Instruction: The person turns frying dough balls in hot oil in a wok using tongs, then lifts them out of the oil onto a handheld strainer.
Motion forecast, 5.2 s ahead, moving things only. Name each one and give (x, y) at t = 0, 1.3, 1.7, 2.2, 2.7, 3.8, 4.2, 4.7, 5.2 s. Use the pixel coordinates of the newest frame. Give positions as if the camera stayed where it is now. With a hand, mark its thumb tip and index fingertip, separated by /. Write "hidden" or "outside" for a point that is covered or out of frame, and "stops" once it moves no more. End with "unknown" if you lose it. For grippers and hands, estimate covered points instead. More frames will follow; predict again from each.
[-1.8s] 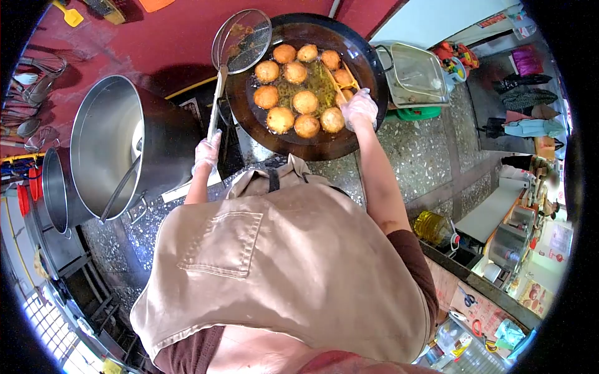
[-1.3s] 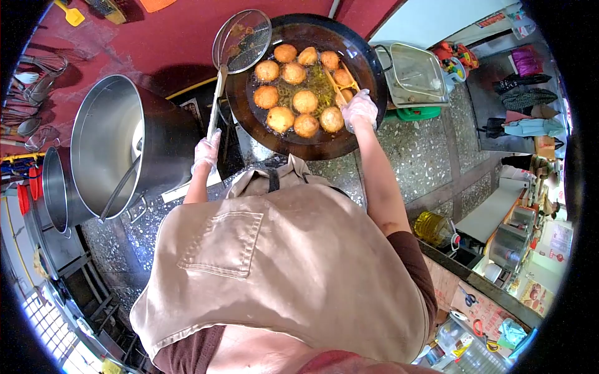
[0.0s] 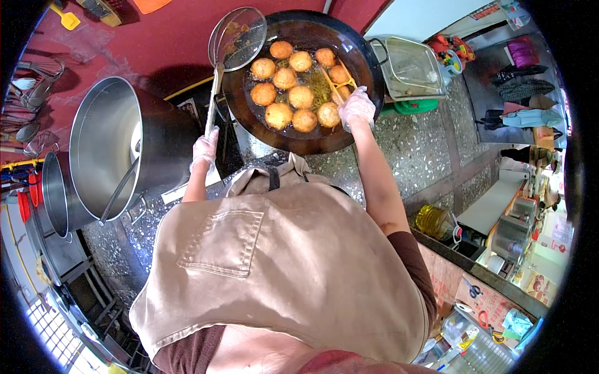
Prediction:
wooden tongs: (341, 82) (360, 113) (356, 110) (357, 108) (357, 109) (339, 79) (341, 75) (347, 81) (339, 84)
fried dough ball: (325, 57) (325, 57) (325, 57) (325, 57) (325, 57) (325, 57) (326, 52) (324, 52) (309, 43)
right hand: (342, 104)/(368, 86) (352, 130)/(350, 134) (346, 132)/(347, 133) (347, 130)/(349, 131) (346, 130)/(349, 131) (341, 101)/(365, 83) (344, 100)/(365, 94) (342, 95)/(347, 98) (344, 99)/(338, 102)

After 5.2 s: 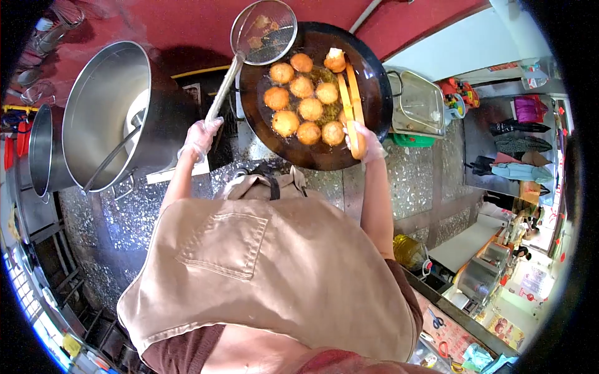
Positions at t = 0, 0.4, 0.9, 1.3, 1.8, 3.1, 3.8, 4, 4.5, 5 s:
wooden tongs: (353, 108) (330, 105) (319, 119) (331, 125) (332, 135) (307, 128) (302, 130) (319, 128) (387, 148) (384, 146)
wire mesh strainer with metal handle: (253, 48) (276, 69) (273, 88) (274, 88) (275, 87) (276, 88) (277, 88) (274, 85) (271, 81) (271, 81)
fried dough ball: (335, 61) (308, 52) (291, 84) (294, 83) (295, 84) (299, 85) (297, 85) (294, 79) (291, 72) (291, 71)
left hand: (221, 121)/(212, 134) (250, 153)/(243, 154) (250, 171)/(241, 173) (251, 173)/(242, 174) (252, 174)/(243, 174) (249, 173)/(240, 173) (251, 170)/(244, 173) (248, 169)/(242, 175) (249, 164)/(244, 174) (250, 163)/(245, 172)
right hand: (355, 123)/(348, 124) (333, 131)/(328, 127) (317, 152)/(325, 142) (324, 154)/(327, 149) (342, 156)/(315, 153) (316, 151)/(298, 152) (304, 156)/(295, 155) (315, 156)/(305, 148) (376, 165)/(366, 158) (374, 162)/(364, 156)

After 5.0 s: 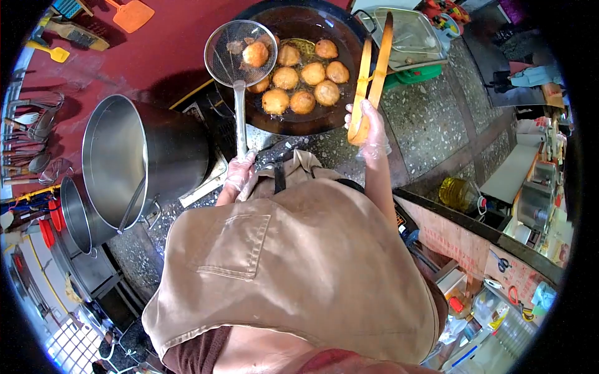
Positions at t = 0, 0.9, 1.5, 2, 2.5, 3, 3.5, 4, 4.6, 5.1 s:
wooden tongs: (371, 82) (289, 88) (283, 91) (275, 92) (277, 87) (293, 71) (277, 88) (289, 87) stops
left hand: (253, 152)/(252, 162) (256, 153)/(253, 162) (256, 153)/(254, 166) (258, 152)/(256, 161) (262, 149)/(261, 160) (261, 148)/(260, 158) (262, 148)/(261, 156) stops
right hand: (366, 102)/(356, 101) (313, 106)/(294, 113) (306, 101)/(282, 117) (283, 123)/(282, 121) (280, 119)/(297, 113) (306, 103)/(312, 88) (285, 119)/(310, 89) (293, 118)/(323, 89) (293, 120)/(326, 95) (292, 125)/(323, 98)

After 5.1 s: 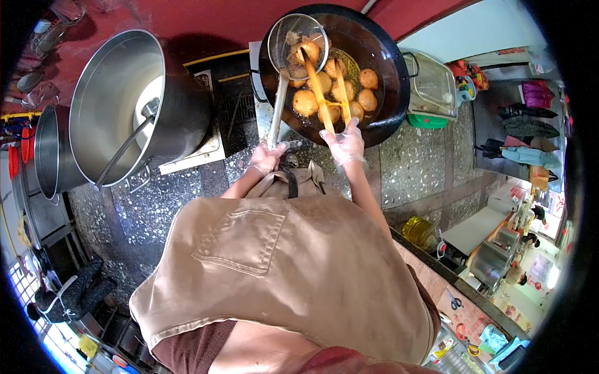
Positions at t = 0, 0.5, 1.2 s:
wooden tongs: (332, 101) (322, 92) (321, 88)
right hand: (323, 134)/(357, 120) (317, 122)/(347, 106) (317, 119)/(347, 105)

